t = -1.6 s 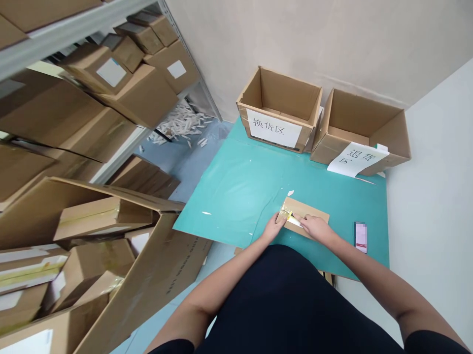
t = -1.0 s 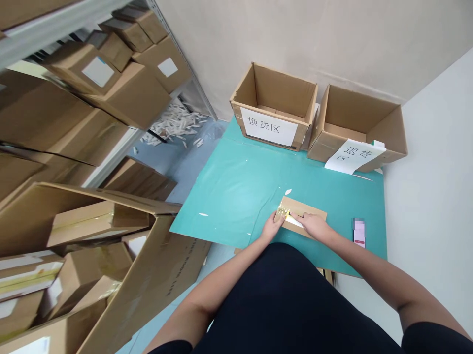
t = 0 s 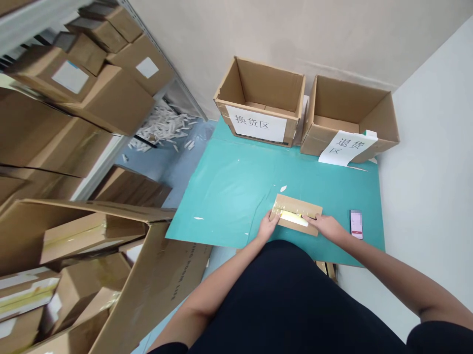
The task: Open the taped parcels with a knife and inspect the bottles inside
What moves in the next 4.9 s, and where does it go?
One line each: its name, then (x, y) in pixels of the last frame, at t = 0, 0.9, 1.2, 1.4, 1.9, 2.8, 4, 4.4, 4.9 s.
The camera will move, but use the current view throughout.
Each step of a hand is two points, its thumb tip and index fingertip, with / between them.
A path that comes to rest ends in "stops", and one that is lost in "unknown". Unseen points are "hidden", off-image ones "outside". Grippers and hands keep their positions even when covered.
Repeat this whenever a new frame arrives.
yellow and black utility knife: (310, 218) (331, 228) (332, 235) (332, 239) (343, 239) (336, 238) (330, 240) stops
left hand: (280, 213)/(277, 210) (278, 214)/(274, 210) (278, 216)/(269, 202) (286, 221)/(292, 211) (298, 226)/(304, 218) (296, 220)/(304, 213) (295, 214)/(302, 211) stops
right hand: (320, 224)/(303, 216) (347, 236)/(326, 225) (350, 242)/(330, 233) (349, 245)/(331, 237) (353, 249)/(341, 236) (335, 245)/(336, 232) (330, 241)/(330, 230) stops

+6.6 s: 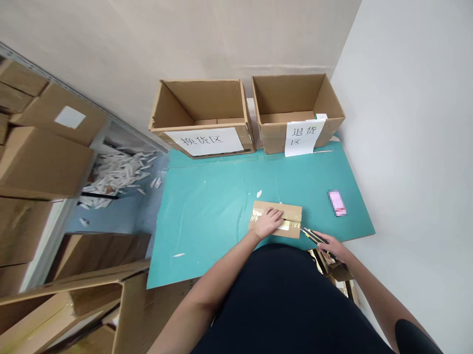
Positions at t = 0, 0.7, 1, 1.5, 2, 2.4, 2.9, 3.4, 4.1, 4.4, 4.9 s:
small taped cardboard parcel: (276, 219) (277, 217) (278, 216) (276, 211) (279, 211) (279, 214) (271, 209) (268, 207) stops
yellow and black utility knife: (316, 238) (328, 227) (312, 196) (298, 212) (299, 183) (304, 193) (303, 203) (306, 210) (307, 214) stops
left hand: (279, 221)/(283, 221) (280, 226)/(284, 223) (268, 228)/(266, 230) (270, 216)/(262, 205) (282, 221)/(269, 203) (285, 229)/(276, 204) (269, 227)/(279, 205) (274, 216)/(277, 202) (273, 222)/(275, 208) stops
right hand: (317, 245)/(312, 232) (327, 230)/(326, 221) (310, 199)/(309, 196) (296, 214)/(297, 211) (298, 185)/(299, 183) (301, 195)/(302, 192) (300, 205)/(301, 202) (304, 212)/(305, 209) (305, 218)/(304, 212) stops

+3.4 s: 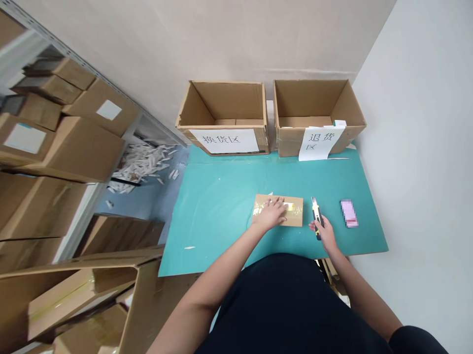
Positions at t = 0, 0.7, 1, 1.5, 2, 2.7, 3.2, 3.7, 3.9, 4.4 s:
left hand: (284, 219)/(288, 206) (282, 226)/(286, 212) (283, 228)/(285, 213) (283, 226)/(285, 211) (283, 225)/(284, 210) (279, 208)/(285, 199) (278, 207)/(286, 201) (278, 210)/(286, 203) (279, 208)/(286, 203) (278, 210)/(285, 197)

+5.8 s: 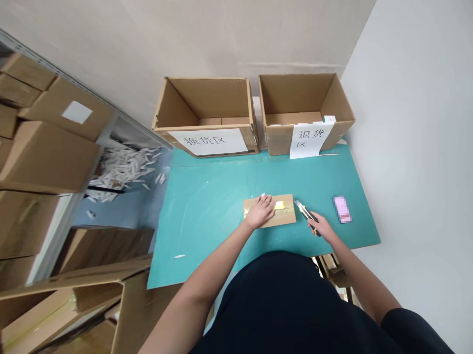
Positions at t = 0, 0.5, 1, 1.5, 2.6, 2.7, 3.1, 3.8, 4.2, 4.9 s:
yellow and black utility knife: (308, 217) (307, 218) (307, 224) (307, 223) (310, 233) (312, 232) (310, 230) (312, 213) (316, 207) (305, 219)
left hand: (272, 209)/(276, 203) (272, 210)/(275, 203) (272, 210)/(276, 204) (272, 211)/(276, 204) (273, 210)/(276, 205) (274, 211)/(276, 205) (273, 210)/(276, 205) (266, 215)/(265, 202) (263, 217)/(263, 208) (264, 231)/(269, 222)
right hand: (307, 220)/(305, 213) (305, 221)/(303, 215) (306, 227)/(303, 222) (304, 225)/(301, 219) (308, 233)/(306, 227) (310, 232)/(309, 226) (308, 229)/(310, 222) (310, 219)/(314, 212) (314, 212)/(318, 209) (280, 214)/(275, 203)

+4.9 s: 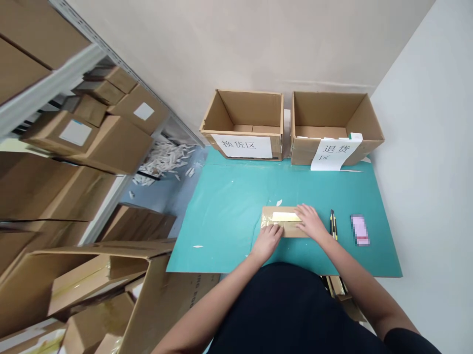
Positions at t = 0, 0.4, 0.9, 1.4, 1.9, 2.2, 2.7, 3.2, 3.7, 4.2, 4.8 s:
left hand: (279, 237)/(284, 229) (282, 234)/(285, 224) (282, 232)/(284, 223) (280, 242)/(283, 243) (279, 231)/(283, 224) (278, 227)/(277, 225) (266, 225)/(270, 213) (260, 231)/(259, 212) (266, 242)/(273, 223) (280, 238)/(283, 212) (277, 236)/(278, 210)
right hand: (296, 223)/(293, 211) (294, 222)/(290, 211) (296, 216)/(291, 211) (296, 203)/(293, 199) (296, 207)/(293, 206) (298, 217)/(293, 208) (294, 229)/(298, 225) (309, 230)/(309, 221) (305, 238)/(303, 216) (307, 231)/(297, 219) (297, 229)/(298, 223)

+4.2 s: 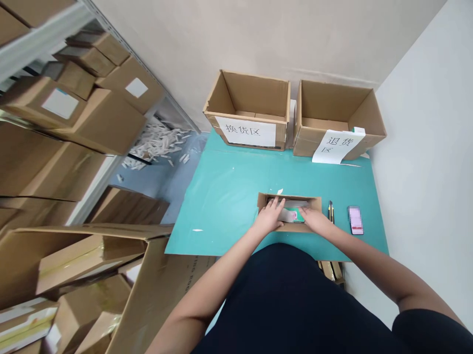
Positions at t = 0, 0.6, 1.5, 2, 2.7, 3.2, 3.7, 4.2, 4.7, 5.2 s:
small taped cardboard parcel: (290, 213) (287, 214) (287, 213) (287, 213) (287, 208) (291, 192) (293, 193) (293, 180) stops
green and white bottle carton: (292, 214) (291, 215) (290, 210) (290, 206) (292, 205) (301, 182) (319, 203) (298, 205) (288, 214) (286, 215)
left hand: (280, 225)/(285, 199) (277, 222)/(280, 198) (278, 218)/(282, 198) (278, 219)/(281, 198) (278, 227)/(281, 221) (281, 202)/(284, 200) (278, 205)/(282, 207) (281, 192)/(286, 189) (286, 228)/(284, 206) (286, 223)/(282, 206)
right hand: (306, 218)/(297, 208) (295, 218)/(297, 212) (300, 218)/(294, 205) (295, 216)/(291, 201) (299, 212)/(294, 197) (308, 190)/(302, 172) (326, 218)/(313, 192) (301, 214)/(295, 196) (290, 220)/(287, 203) (283, 219)/(287, 201)

